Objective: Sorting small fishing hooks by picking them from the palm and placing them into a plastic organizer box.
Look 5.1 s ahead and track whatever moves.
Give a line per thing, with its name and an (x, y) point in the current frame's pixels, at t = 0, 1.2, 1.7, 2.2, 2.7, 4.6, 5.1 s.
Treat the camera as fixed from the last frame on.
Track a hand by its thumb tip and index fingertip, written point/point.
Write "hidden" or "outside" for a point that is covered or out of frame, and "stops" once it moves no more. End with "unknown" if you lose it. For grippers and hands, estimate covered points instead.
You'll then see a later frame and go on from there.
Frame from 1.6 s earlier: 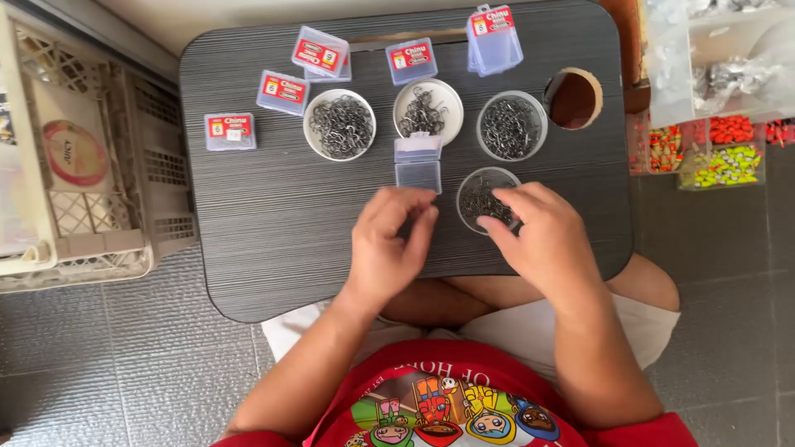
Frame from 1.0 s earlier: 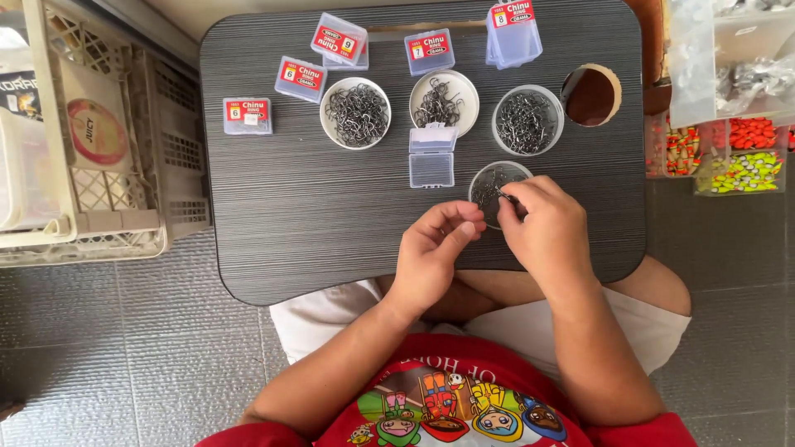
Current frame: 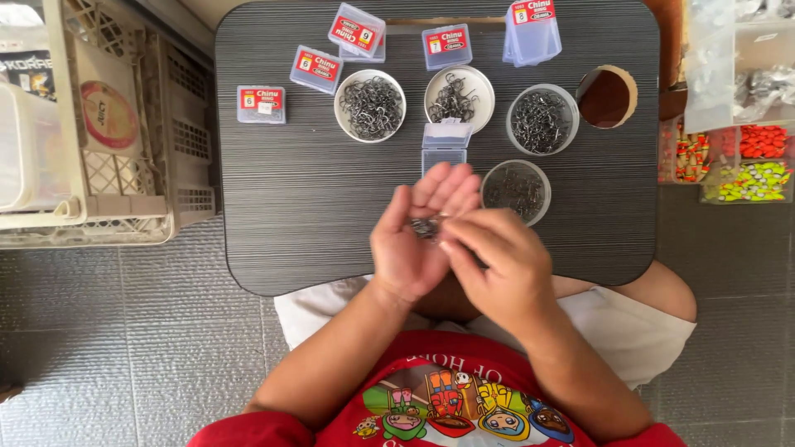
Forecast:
small bunch of dark fishing hooks: (424, 227) (381, 229) (387, 229) (380, 229) stops
left hand: (397, 190)/(442, 166) (351, 196)/(394, 167) (361, 195)/(407, 169) (351, 197)/(393, 167) stops
right hand: (446, 239)/(440, 224) (401, 228)/(392, 223) (403, 225)/(399, 223) (450, 202)/(441, 196) (442, 186)/(437, 175) (476, 170)/(473, 159) (398, 225)/(396, 220)

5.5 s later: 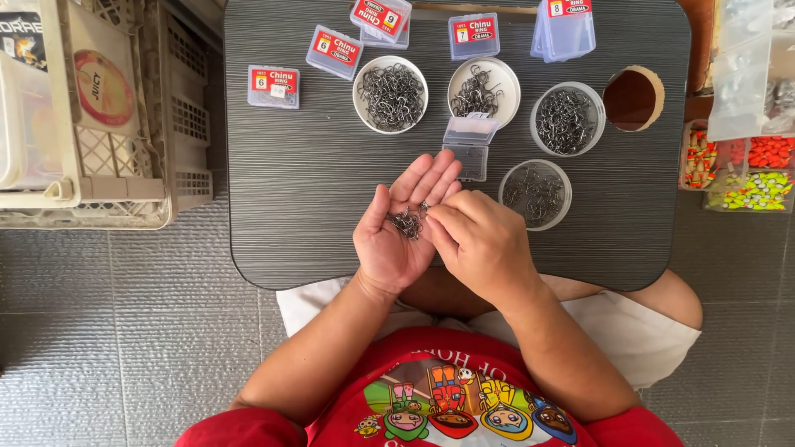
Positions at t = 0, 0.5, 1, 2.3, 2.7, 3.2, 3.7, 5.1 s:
right hand: (430, 210)/(426, 210) (437, 209)/(434, 209) (440, 212)/(440, 216) (490, 184)/(479, 178) (494, 170)/(491, 155) (433, 211)/(431, 204) (434, 212)/(437, 214) (443, 200)/(437, 196)

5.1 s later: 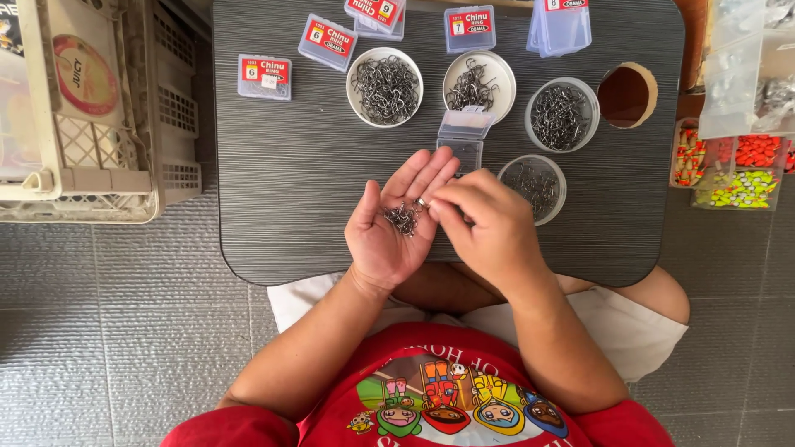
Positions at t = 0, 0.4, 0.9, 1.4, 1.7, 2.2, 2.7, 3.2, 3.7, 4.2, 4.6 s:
right hand: (437, 197)/(432, 192) (425, 195)/(414, 196) (423, 200)/(415, 197) (424, 205)/(415, 194) (420, 207)/(413, 202) (451, 191)/(445, 184) (493, 158)/(490, 158) (439, 196)/(432, 189) (420, 206)/(416, 200) (428, 195)/(424, 195) (462, 177)/(462, 174)

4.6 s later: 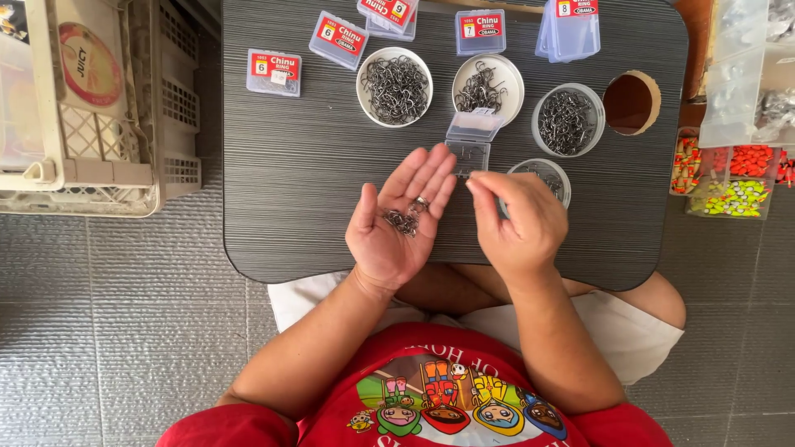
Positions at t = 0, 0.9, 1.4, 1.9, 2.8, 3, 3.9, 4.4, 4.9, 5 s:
right hand: (473, 176)/(473, 173) (469, 179)/(470, 169) (432, 208)/(426, 202) (425, 203)/(413, 198) (471, 184)/(463, 177) (501, 166)/(492, 155) (441, 205)/(432, 200) (426, 211)/(418, 196) (427, 215)/(419, 213) (429, 216)/(420, 216)

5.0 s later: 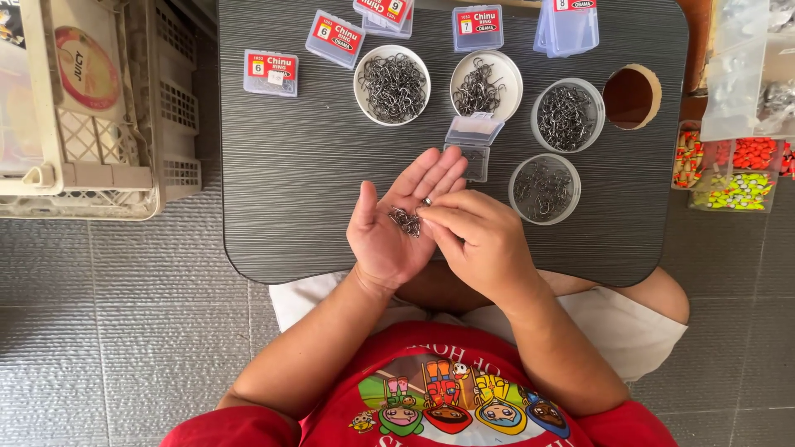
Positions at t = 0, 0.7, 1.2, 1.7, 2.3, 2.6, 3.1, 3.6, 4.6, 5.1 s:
right hand: (428, 214)/(420, 214) (476, 191)/(481, 191) (486, 168)/(497, 156) (436, 184)/(419, 188) (455, 182)/(447, 181) (500, 162)/(493, 157) (487, 161)/(488, 144) (425, 203)/(420, 198) (510, 173)/(499, 162) (507, 168)/(502, 155)

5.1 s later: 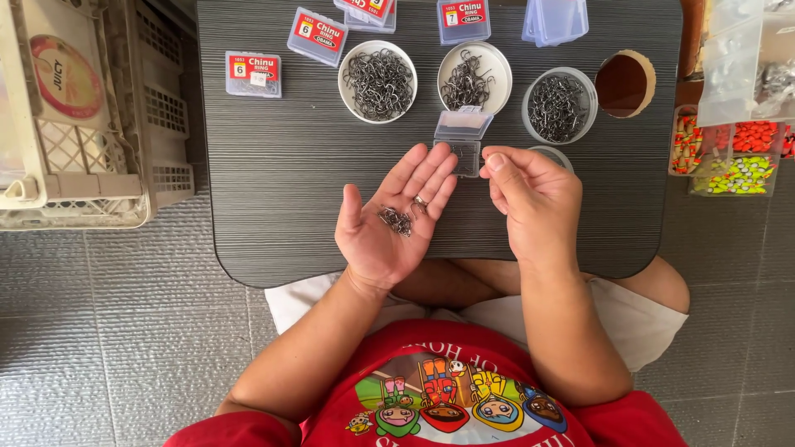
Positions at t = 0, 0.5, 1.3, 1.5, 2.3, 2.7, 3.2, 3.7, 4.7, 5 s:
right hand: (495, 162)/(490, 149) (428, 207)/(428, 201) (490, 173)/(479, 165) (513, 163)/(500, 154) (472, 171)/(472, 158) (416, 212)/(419, 208) (442, 190)/(438, 190) (486, 172)/(484, 167) (398, 207)/(392, 199) (404, 208)/(403, 202)

